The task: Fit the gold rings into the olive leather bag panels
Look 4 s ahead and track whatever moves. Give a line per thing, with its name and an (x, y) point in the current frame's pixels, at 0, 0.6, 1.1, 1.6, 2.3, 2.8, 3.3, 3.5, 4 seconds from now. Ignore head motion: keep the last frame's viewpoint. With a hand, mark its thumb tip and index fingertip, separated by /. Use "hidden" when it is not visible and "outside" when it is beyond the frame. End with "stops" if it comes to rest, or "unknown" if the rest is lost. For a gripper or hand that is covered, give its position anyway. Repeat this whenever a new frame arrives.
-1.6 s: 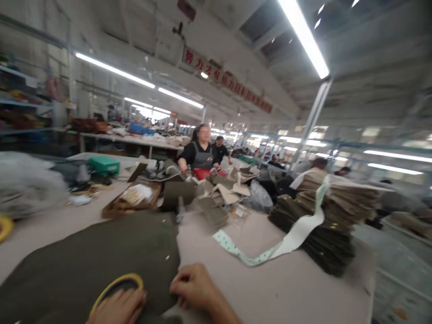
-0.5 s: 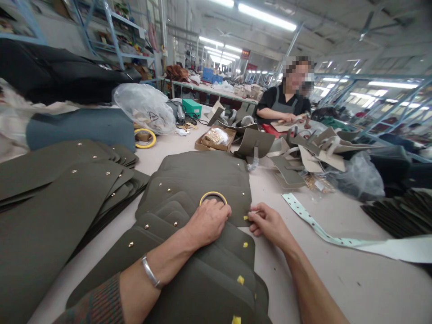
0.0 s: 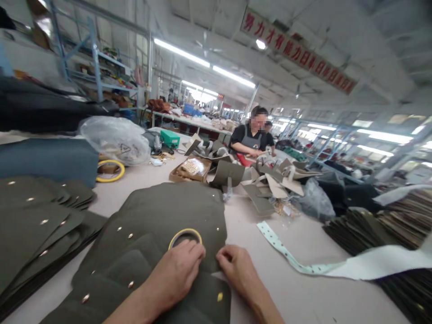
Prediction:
yellow tape roll: (185, 243) (194, 245) (194, 247) (193, 245) (188, 240) (181, 242) (185, 243) (185, 237) (195, 244)
left hand: (199, 257)/(205, 263) (205, 258)/(215, 241) (206, 261)/(210, 254) (207, 259)/(206, 264) (199, 257)/(201, 261) (197, 257)/(198, 259) (202, 258)/(203, 258) (198, 248)/(201, 250) (207, 260)/(215, 238)
right hand: (223, 255)/(219, 262) (223, 252)/(219, 249) (217, 260)/(210, 264) (220, 243)/(222, 246) (221, 242)/(221, 245) (224, 245)/(224, 250) (212, 262)/(213, 265) (220, 256)/(218, 261) (213, 256)/(208, 256)

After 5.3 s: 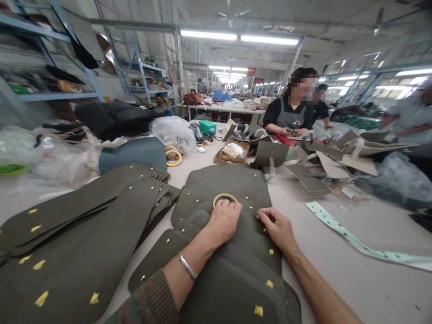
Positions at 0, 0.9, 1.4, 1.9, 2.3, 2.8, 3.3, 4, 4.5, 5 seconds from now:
yellow tape roll: (225, 203) (227, 202) (223, 206) (221, 217) (223, 219) (226, 221) (231, 220) (232, 221) (232, 222) (229, 219)
left hand: (237, 214)/(239, 214) (241, 213)/(243, 211) (235, 218)/(237, 215) (234, 231)/(236, 228) (236, 236)/(240, 235) (238, 238)/(243, 235) (241, 237)/(246, 240) (242, 239)/(248, 239) (242, 238)/(248, 240) (241, 234)/(248, 235)
right hand: (259, 213)/(258, 214) (258, 211)/(256, 214) (257, 212)/(256, 214) (260, 212)/(259, 215) (258, 232)/(262, 239) (265, 239)/(267, 246) (274, 246)/(276, 256) (270, 251)/(272, 259) (276, 266)/(275, 273) (257, 229)/(258, 236)

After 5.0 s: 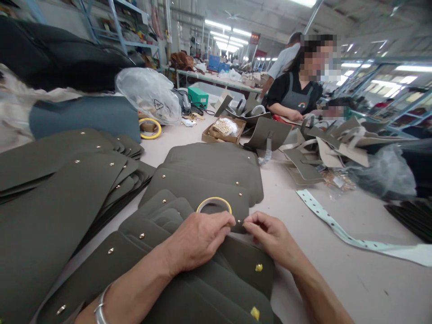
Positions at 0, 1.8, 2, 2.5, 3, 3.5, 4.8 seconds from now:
yellow tape roll: (214, 210) hidden (229, 200) (226, 199) (221, 198) (217, 193) (210, 200)

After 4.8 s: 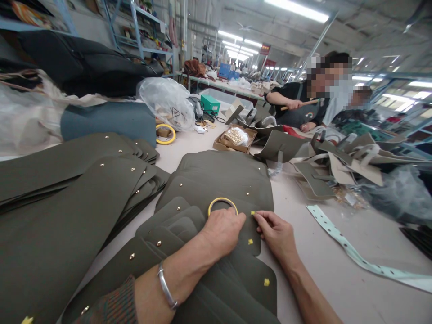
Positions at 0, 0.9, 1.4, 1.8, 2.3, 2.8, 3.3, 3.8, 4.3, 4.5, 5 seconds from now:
yellow tape roll: (223, 210) (230, 207) (227, 207) (230, 204) (221, 203) (220, 204) (220, 204) (229, 207) (232, 208) (228, 205) (227, 204)
left hand: (236, 223)/(238, 225) (243, 221)/(252, 202) (242, 221)/(245, 220) (245, 219)/(243, 223) (232, 219)/(236, 220) (233, 219)/(235, 221) (233, 219)/(236, 220) (242, 222)/(256, 204) (244, 223)/(252, 213) (239, 219)/(243, 223) (241, 218)/(241, 224)
right hand: (257, 214)/(254, 216) (252, 221)/(246, 216) (253, 224)/(250, 226) (251, 213)/(251, 218) (249, 223)/(249, 228) (250, 222)/(249, 218) (247, 223)/(244, 227) (254, 224)/(248, 226) (252, 223)/(247, 225) (253, 222)/(248, 225) (256, 208)/(253, 211)

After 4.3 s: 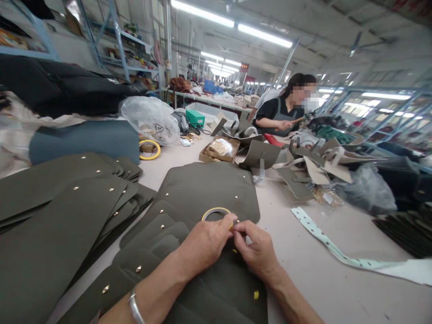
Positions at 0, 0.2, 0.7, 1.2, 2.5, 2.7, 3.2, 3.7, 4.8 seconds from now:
left hand: (229, 234)/(236, 222) (225, 230)/(229, 234) (226, 229)/(227, 235) (221, 234)/(224, 237) (228, 231)/(235, 216) (230, 233)/(236, 211) (226, 230)/(229, 232) (225, 233)/(227, 237) (222, 233)/(226, 236)
right hand: (237, 233)/(232, 235) (238, 232)/(233, 236) (240, 217)/(239, 220) (237, 221)/(235, 224) (238, 227)/(234, 227) (237, 230)/(232, 225) (237, 232)/(231, 235) (241, 217)/(241, 220) (239, 220)/(238, 222)

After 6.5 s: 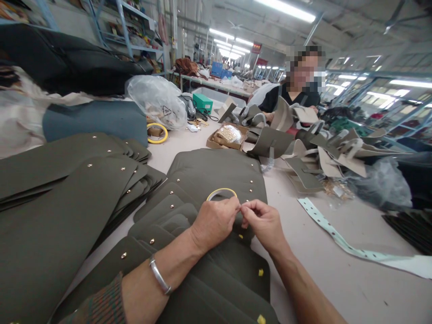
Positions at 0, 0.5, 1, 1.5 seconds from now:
left hand: (236, 209)/(235, 213) (236, 209)/(235, 214) (232, 217)/(235, 220) (234, 217)/(234, 220)
right hand: (242, 207)/(242, 214) (245, 206)/(242, 209) (250, 200)/(249, 204) (252, 200)/(255, 197)

